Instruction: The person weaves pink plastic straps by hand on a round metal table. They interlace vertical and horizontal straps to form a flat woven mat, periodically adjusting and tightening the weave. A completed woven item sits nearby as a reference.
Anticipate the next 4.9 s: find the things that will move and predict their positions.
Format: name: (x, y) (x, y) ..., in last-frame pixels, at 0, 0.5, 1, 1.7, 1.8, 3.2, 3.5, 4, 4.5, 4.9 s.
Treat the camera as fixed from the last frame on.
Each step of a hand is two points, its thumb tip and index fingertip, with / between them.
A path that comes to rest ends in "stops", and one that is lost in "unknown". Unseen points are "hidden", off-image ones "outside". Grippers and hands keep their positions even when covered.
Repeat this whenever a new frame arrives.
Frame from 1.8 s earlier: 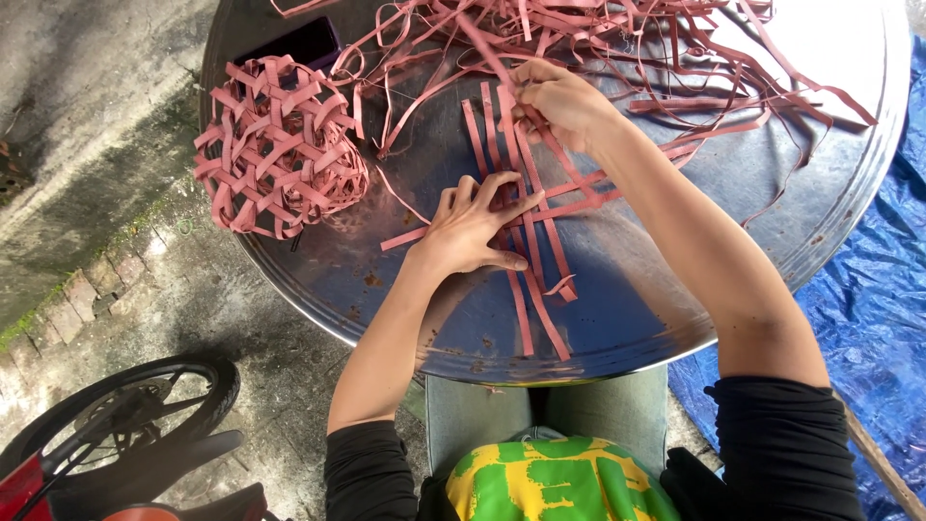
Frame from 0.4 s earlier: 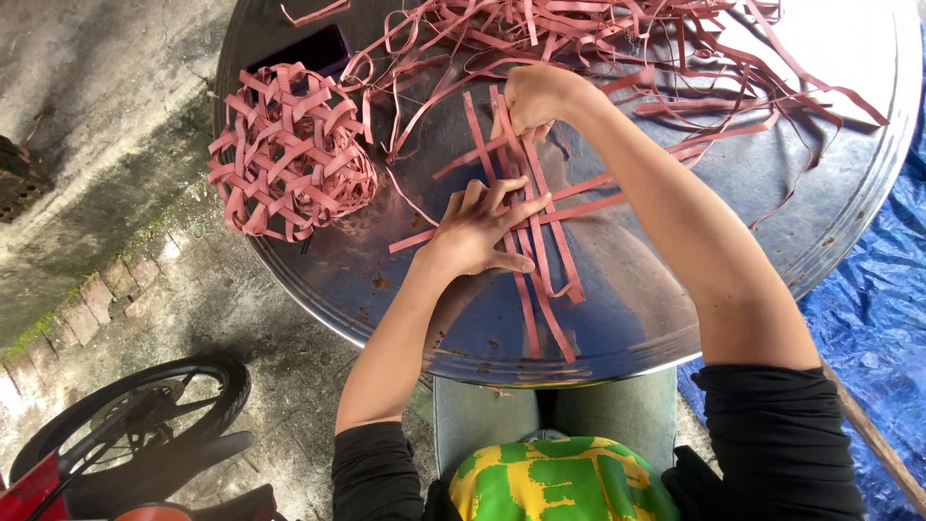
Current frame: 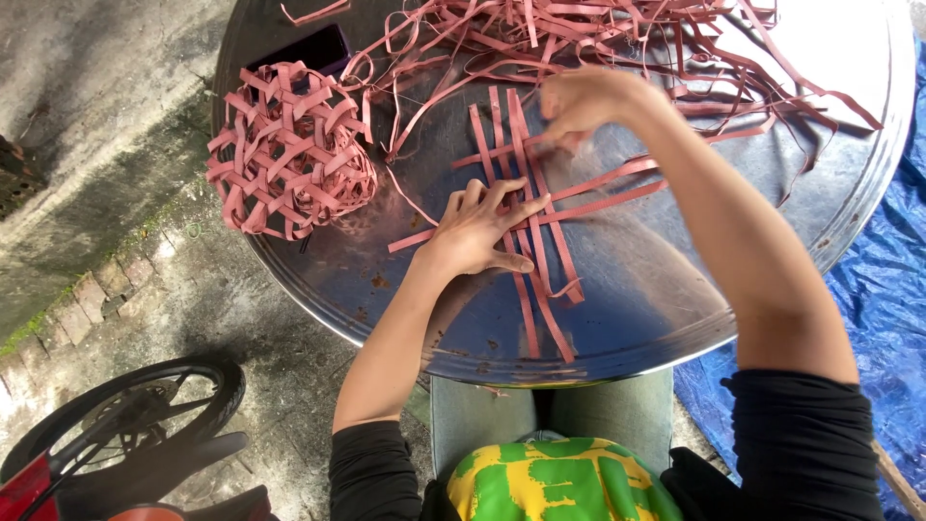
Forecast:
pink plastic strap: (547, 139) (532, 159) (535, 158) (516, 167) (517, 168) (508, 180) (508, 183) (506, 184) (509, 185) (514, 196)
right hand: (558, 143)/(548, 123) (539, 148)/(543, 154) (564, 140)/(556, 151) (534, 158)/(531, 155) (536, 159)/(532, 155) (539, 161)/(543, 167) (546, 169)/(551, 175) (545, 183)/(539, 174) (548, 183)/(534, 177) (551, 182)/(541, 184)

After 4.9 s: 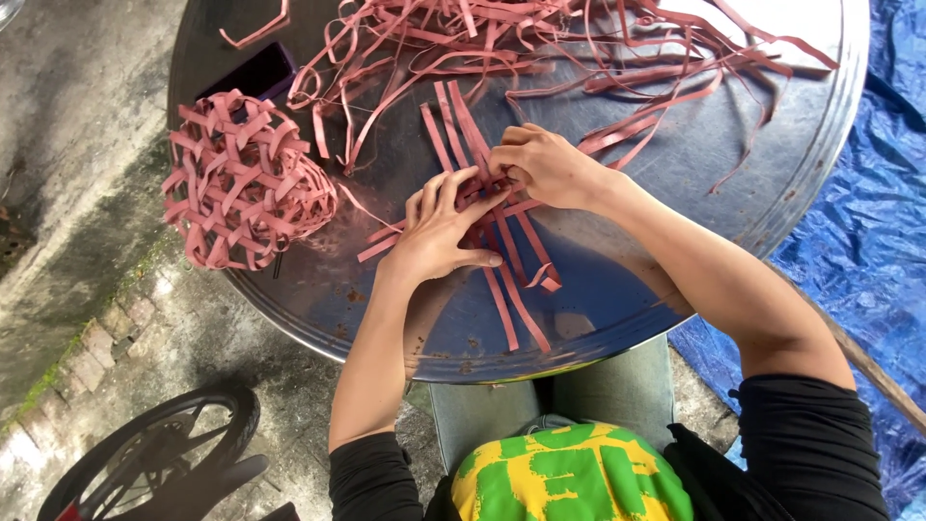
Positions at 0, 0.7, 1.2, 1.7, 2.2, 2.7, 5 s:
left hand: (507, 267)/(503, 196) (503, 269)/(479, 179) (502, 269)/(475, 179) (500, 269)/(479, 184) (501, 268)/(481, 185) (501, 269)/(479, 195) (498, 265)/(478, 187)
right hand: (508, 172)/(498, 176) (502, 180)/(493, 177) (495, 218)/(489, 180) (501, 222)/(486, 180) (498, 219)/(490, 182) (482, 226)/(486, 178) outside

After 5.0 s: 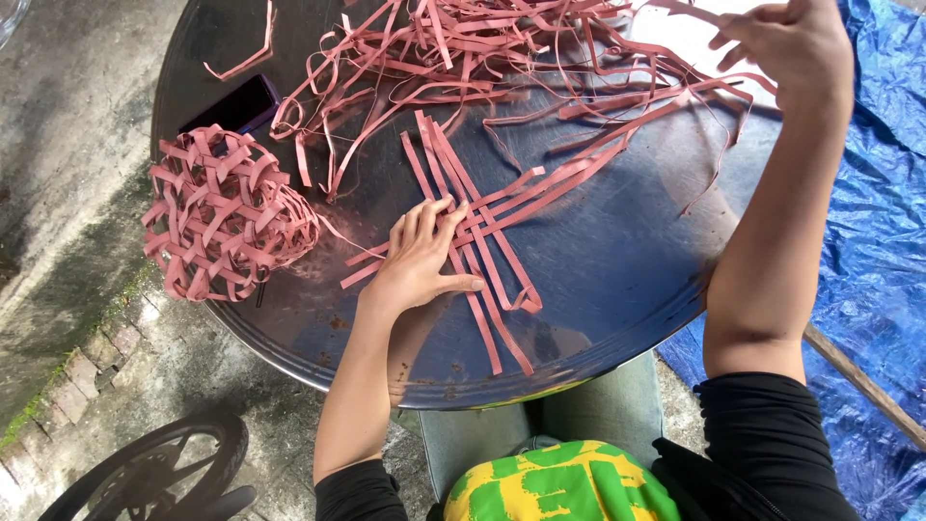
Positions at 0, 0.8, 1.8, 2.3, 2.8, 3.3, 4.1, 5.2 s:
pink plastic strap: (712, 17) hidden (574, 174) (464, 183) (461, 183) (383, 211) (365, 205) (384, 219)
left hand: (486, 282)/(466, 207) (487, 284)/(465, 208) (486, 285)/(466, 205) (489, 289)/(465, 205) (479, 248)/(452, 183) (351, 193)/(376, 176) (408, 207)/(415, 196) (418, 212)/(423, 200)

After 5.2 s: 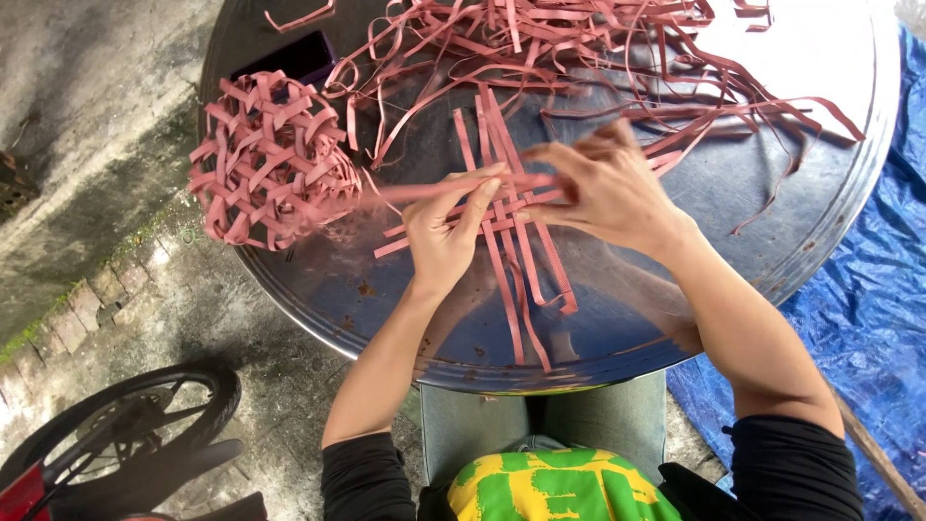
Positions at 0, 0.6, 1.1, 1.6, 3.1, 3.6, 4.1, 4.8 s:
pink plastic strap: (456, 187) (563, 87) (526, 92) (506, 79) (478, 71) (475, 75) (457, 119) (506, 159)
left hand: (491, 185)/(499, 174) (548, 219)/(528, 198) (562, 238)/(531, 204) stops
right hand: (518, 214)/(521, 161) (574, 118)/(557, 122) (537, 111)/(528, 122) (520, 97)/(515, 106) (499, 94)/(482, 103) (499, 102)/(493, 109) (511, 121)/(493, 133) (584, 129)/(572, 131)

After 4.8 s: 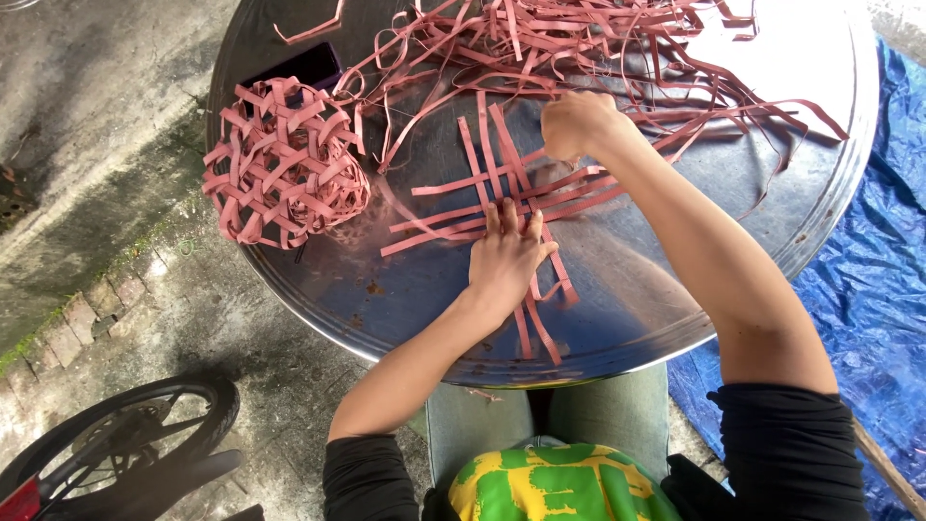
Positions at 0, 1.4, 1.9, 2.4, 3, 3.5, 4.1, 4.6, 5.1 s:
pink plastic strap: (503, 169) (484, 189) (485, 196) (476, 197) (477, 201) stops
left hand: (553, 247)/(533, 211) (555, 246)/(521, 211) (552, 252)/(498, 201) (550, 257)/(478, 186) (547, 259)/(481, 193) (521, 236)/(487, 183) (513, 258)/(493, 193) stops
right hand: (579, 139)/(567, 141) (540, 167)/(542, 174) (532, 178)/(520, 167) (534, 186)/(529, 183) (540, 190)/(529, 186) (529, 221)/(526, 204) (524, 254)/(527, 217) (524, 254)/(527, 219) (538, 258)/(523, 205)

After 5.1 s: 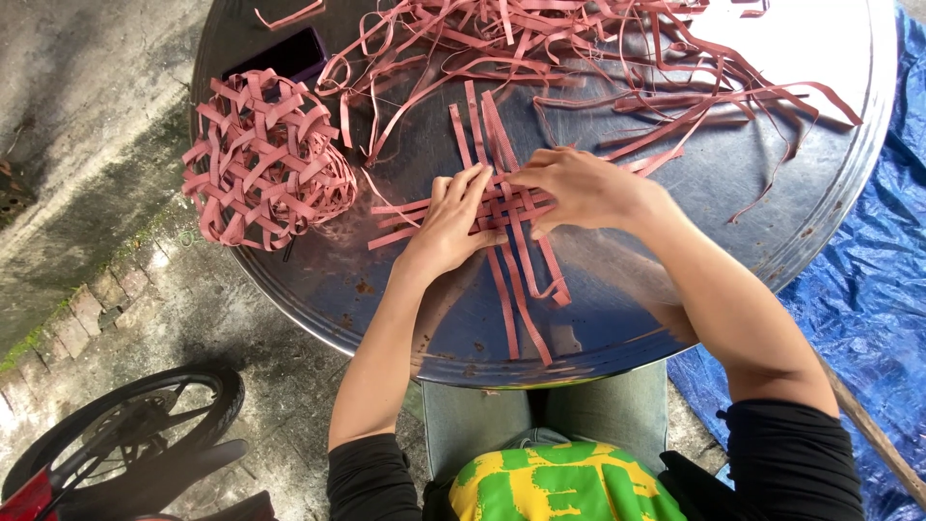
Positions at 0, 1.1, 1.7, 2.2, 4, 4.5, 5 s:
left hand: (510, 241)/(489, 171) (511, 240)/(499, 177) (483, 193)/(479, 148) (510, 203)/(521, 171) (495, 170)/(493, 144) (481, 172)/(486, 147) (442, 150)/(439, 120)
right hand: (531, 241)/(516, 186) (534, 241)/(526, 173) (563, 155)/(556, 132) (711, 51)/(704, 52) (573, 21)/outside unknown

